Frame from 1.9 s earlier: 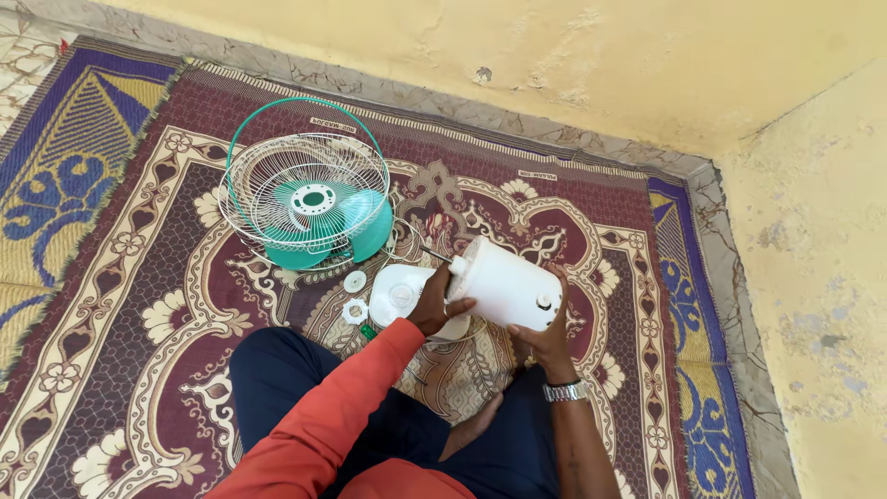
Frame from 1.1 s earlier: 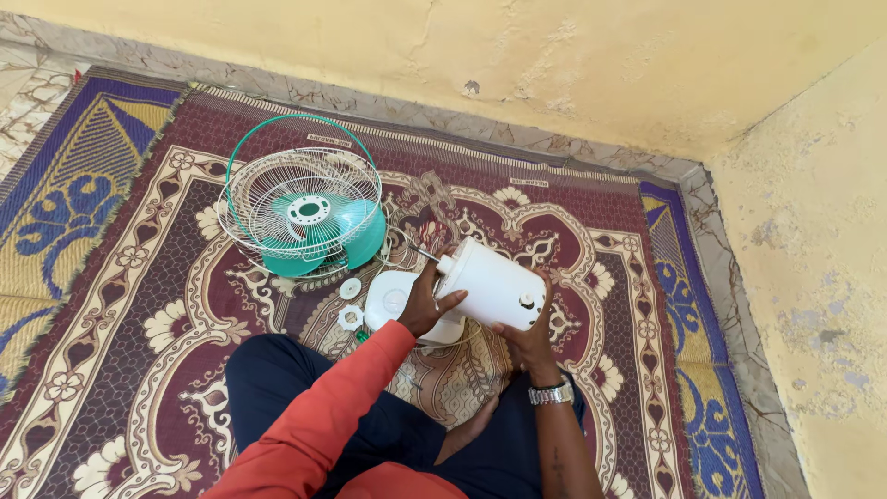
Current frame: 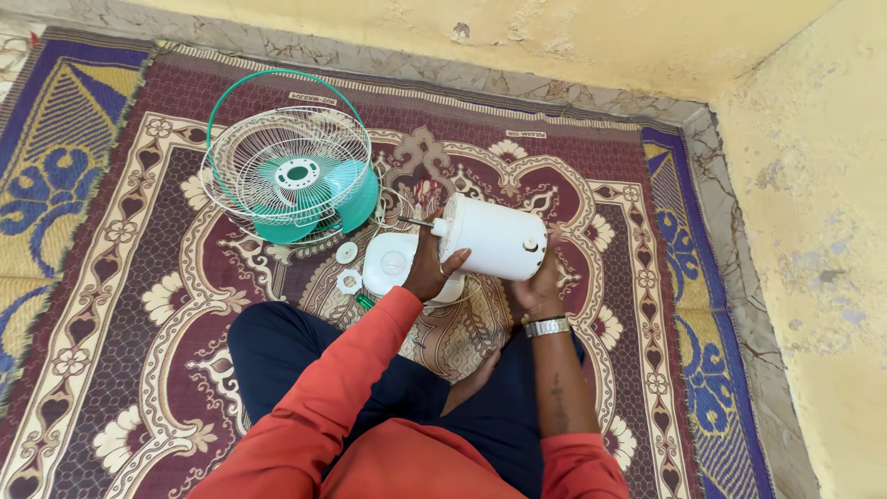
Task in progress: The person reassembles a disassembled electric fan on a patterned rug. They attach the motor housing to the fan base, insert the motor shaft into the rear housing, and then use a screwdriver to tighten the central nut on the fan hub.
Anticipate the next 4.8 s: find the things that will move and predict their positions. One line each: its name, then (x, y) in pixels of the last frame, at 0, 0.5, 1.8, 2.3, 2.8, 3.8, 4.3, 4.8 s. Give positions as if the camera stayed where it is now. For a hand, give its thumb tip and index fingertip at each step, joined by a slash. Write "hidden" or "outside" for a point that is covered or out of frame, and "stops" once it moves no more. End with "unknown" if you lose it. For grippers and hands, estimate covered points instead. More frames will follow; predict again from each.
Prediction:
white fan body with base and motor housing: (468, 244) (469, 249) (462, 245) (455, 254) (483, 262) (419, 279) stops
left hand: (468, 251)/(443, 208) (469, 258)/(441, 215) (428, 296)/(398, 259) (357, 288)/(358, 276) (398, 275)/(376, 269) (344, 276)/(324, 271) (344, 278)/(315, 254) (345, 272)/(326, 232)
right hand: (563, 235)/(527, 219) (524, 239)/(505, 234) (520, 234)/(549, 208) (495, 225)/(542, 211) (579, 235)/(580, 229) (515, 279)/(498, 276) (507, 265)/(505, 264) (484, 298)/(504, 267)

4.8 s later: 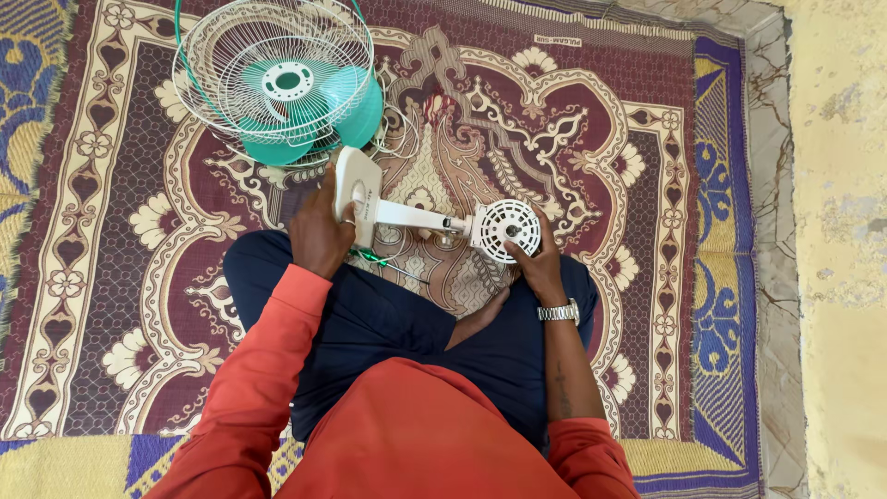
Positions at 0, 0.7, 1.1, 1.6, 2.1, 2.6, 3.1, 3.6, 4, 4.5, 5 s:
green-handled screwdriver: (383, 262) (383, 262) (383, 262) (383, 262) (383, 262) (375, 267) (390, 229) (408, 183) (420, 172) (432, 176) (407, 228)
left hand: (351, 210)/(328, 163) (489, 223)/(478, 210) (488, 221)/(477, 212) (490, 222)/(478, 207) (486, 216)/(480, 216) (415, 287)/(413, 286) (430, 262)/(450, 244) (451, 194)/(453, 194) (451, 200)/(447, 204) (462, 209)/(458, 210) (455, 221)/(458, 220)
right hand: (504, 245)/(529, 209) (483, 266)/(507, 199) (480, 259)/(498, 191) (483, 248)/(491, 199) (483, 249)/(496, 200) (486, 256)/(500, 201) (482, 255)/(498, 199) stops

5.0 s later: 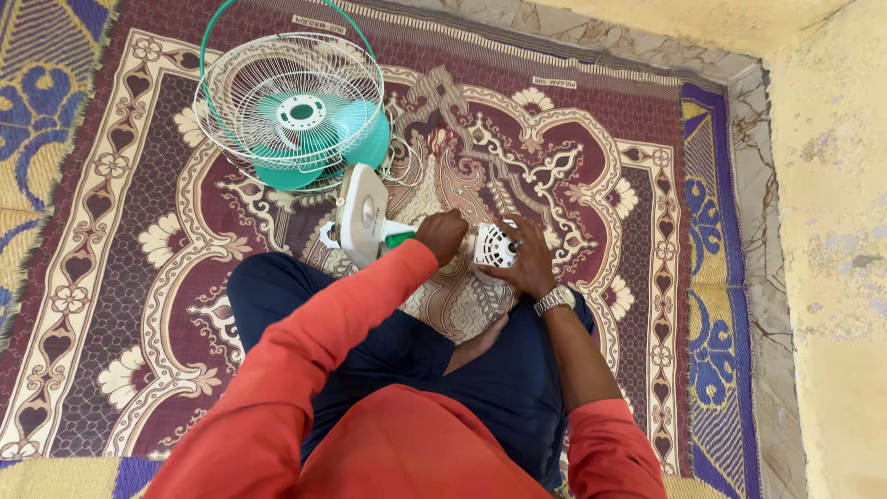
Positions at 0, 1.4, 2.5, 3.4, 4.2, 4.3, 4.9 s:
green-handled screwdriver: (409, 238) (475, 253) (506, 185) (480, 237) (488, 165) (485, 166) (517, 194)
left hand: (454, 235)/(456, 234) (433, 222)/(445, 221) (490, 239)/(477, 215) (487, 245)/(478, 223) stops
right hand: (477, 271)/(495, 217) (512, 283)/(533, 253) (523, 219)/(527, 205) (482, 263)/(489, 275) (499, 166)/(505, 162) (491, 170)/(499, 163) (536, 203)/(550, 196)

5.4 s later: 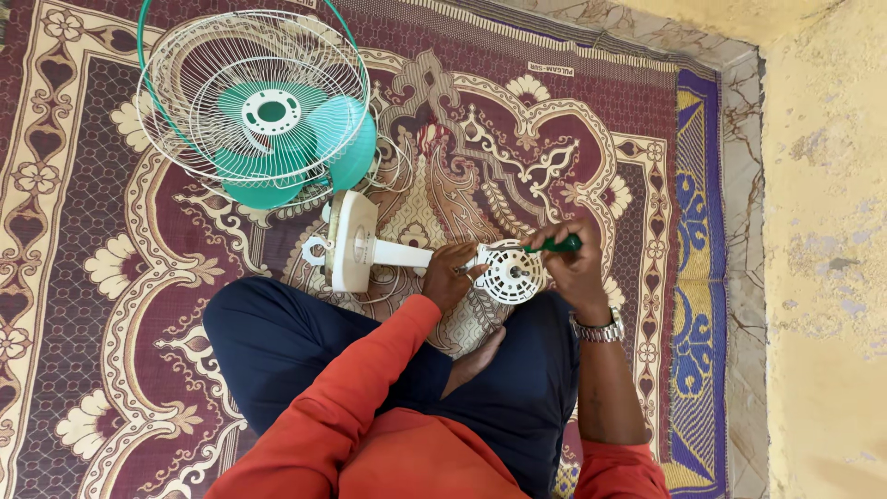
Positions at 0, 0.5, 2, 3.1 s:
green-handled screwdriver: (541, 247) (545, 258) (541, 262) (462, 224)
right hand: (546, 248)/(553, 240) (556, 262)/(568, 256) (536, 262)/(550, 254) (455, 232)/(447, 202)

